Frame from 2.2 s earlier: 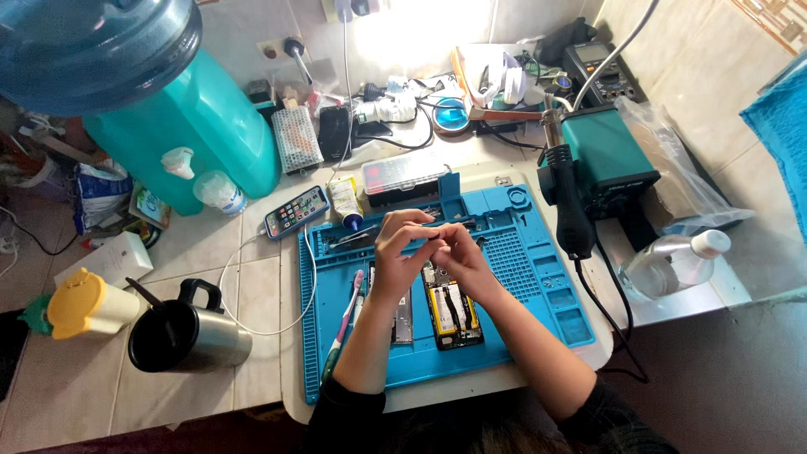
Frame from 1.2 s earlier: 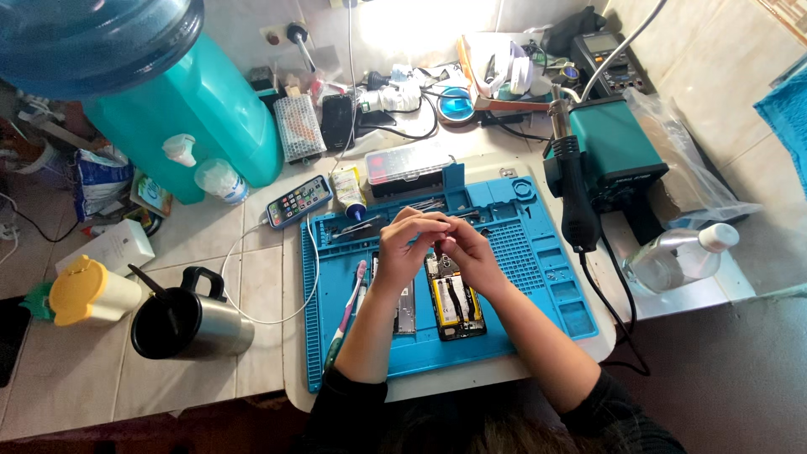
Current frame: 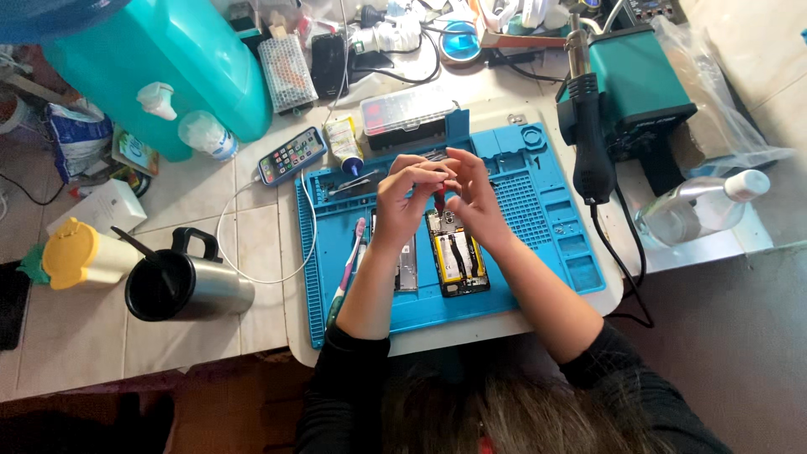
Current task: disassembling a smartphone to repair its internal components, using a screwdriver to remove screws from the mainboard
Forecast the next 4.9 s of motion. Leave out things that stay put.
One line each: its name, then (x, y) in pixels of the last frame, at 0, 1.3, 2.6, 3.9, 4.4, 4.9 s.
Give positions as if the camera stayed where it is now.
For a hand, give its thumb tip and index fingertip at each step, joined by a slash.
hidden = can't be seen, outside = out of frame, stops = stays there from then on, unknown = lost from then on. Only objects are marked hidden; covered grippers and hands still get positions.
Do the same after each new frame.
red and black precision screwdriver: (440, 199) (437, 194) (437, 186) (447, 176) (454, 170) (457, 174)
left hand: (442, 181)/(445, 179) (436, 177)/(442, 176) (436, 177)/(441, 175) (423, 169)/(424, 145) (409, 156)/(413, 143) (433, 214)/(427, 208)
right hand: (443, 200)/(448, 148) (441, 191)/(458, 147) (426, 205)/(440, 175) (432, 197)/(433, 196) (435, 194)/(435, 194) (438, 196)/(436, 198)

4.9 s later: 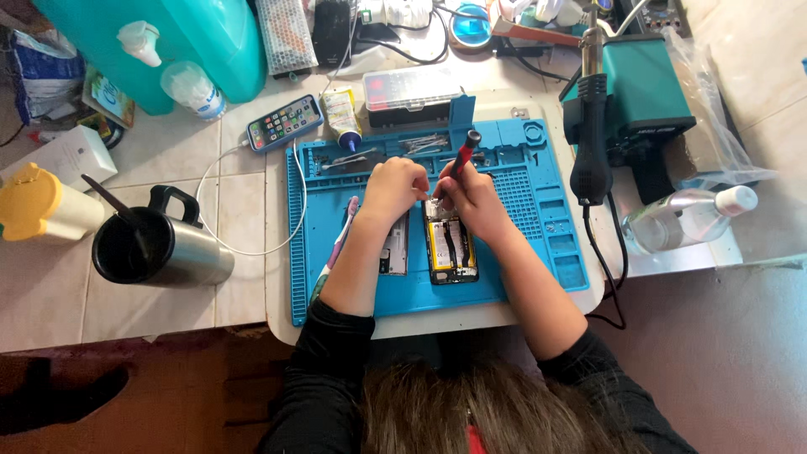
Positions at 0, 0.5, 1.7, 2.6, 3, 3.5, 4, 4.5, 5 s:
red and black precision screwdriver: (463, 158) (464, 158) (454, 165) (459, 159) (462, 156) (451, 162) (410, 149) (425, 155) (437, 164)
left hand: (429, 198)/(423, 191) (430, 198)/(425, 193) (429, 197)/(425, 192) (428, 196)/(426, 190) (428, 194)/(425, 187) (451, 168)/(456, 129) (395, 143)/(380, 117) (417, 145)/(394, 121) (427, 161)/(433, 129)
right hand: (441, 179)/(438, 180) (441, 180)/(439, 180) (440, 186)/(435, 182) (444, 182)/(439, 178) (445, 181)/(440, 176) (436, 189)/(438, 154) (447, 184)/(438, 182) (441, 182)/(446, 174) (436, 188)/(433, 174)

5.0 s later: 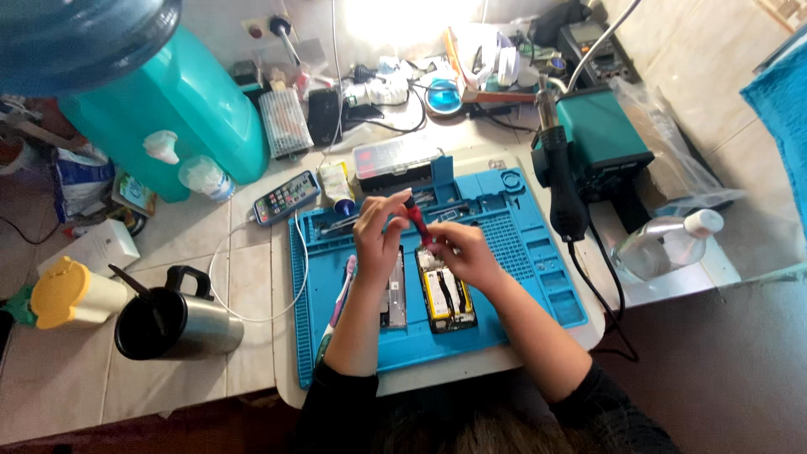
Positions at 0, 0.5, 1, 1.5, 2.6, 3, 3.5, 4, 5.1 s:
left hand: (407, 223)/(410, 194) (422, 214)/(420, 205) (425, 215)/(426, 208) (425, 214)/(435, 205) (423, 211)/(432, 201) (421, 211)/(432, 202) (419, 211)/(431, 201) (421, 213)/(431, 203) (425, 215)/(423, 211)
right hand: (422, 244)/(417, 232) (426, 242)/(418, 230) (428, 238)/(422, 233) (429, 239)/(424, 233) (427, 240)/(424, 235) (426, 239)/(424, 235) (426, 240)/(422, 235) (428, 239)/(422, 233) (426, 229)/(422, 200)

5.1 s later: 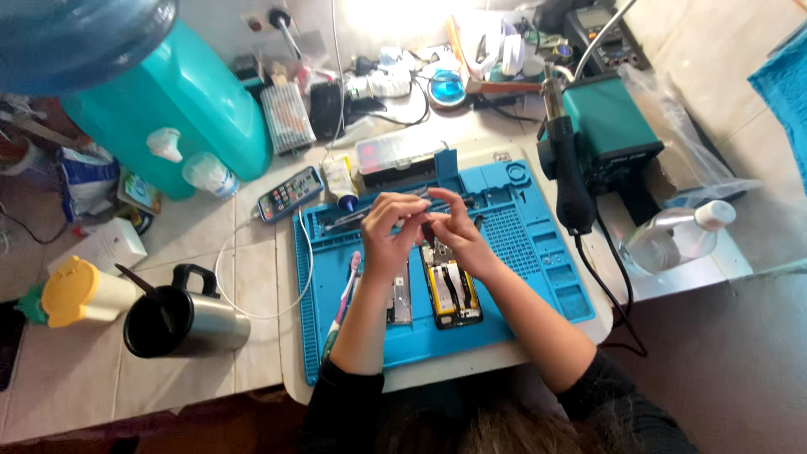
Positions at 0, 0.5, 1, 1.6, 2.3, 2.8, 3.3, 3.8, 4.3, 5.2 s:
right hand: (430, 225)/(426, 196) (429, 221)/(429, 227) (415, 243)/(432, 201) (415, 249)/(430, 218) (421, 237)/(419, 230) (436, 222)/(426, 216) (438, 221)/(434, 218) (434, 225)/(439, 191) (440, 216)/(438, 186) (426, 229)/(430, 213)

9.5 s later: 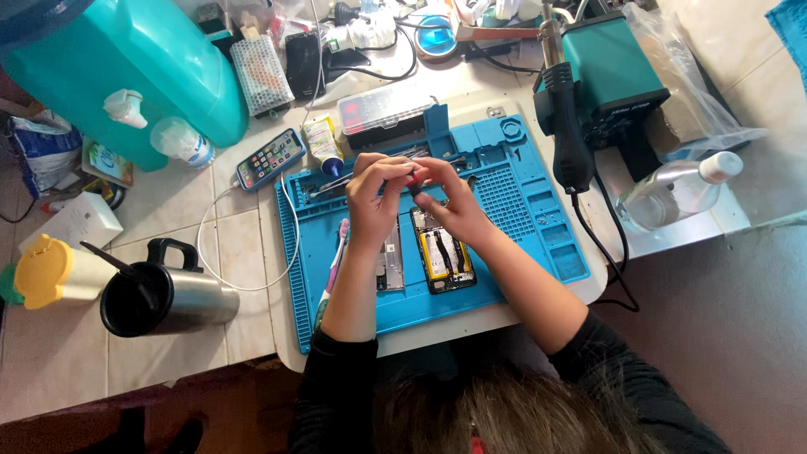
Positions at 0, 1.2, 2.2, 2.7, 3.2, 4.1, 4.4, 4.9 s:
left hand: (409, 172)/(413, 167) (411, 173)/(414, 170) (410, 173)/(413, 171) (410, 174)/(413, 170) (414, 174)/(417, 173) (433, 182)/(430, 171) (425, 176)/(430, 175) (432, 180)/(427, 171)
right hand: (409, 198)/(411, 161) (404, 204)/(414, 196) (406, 199)/(408, 182) (411, 196)/(415, 164) (407, 199)/(414, 181) (412, 197)/(418, 178) stops

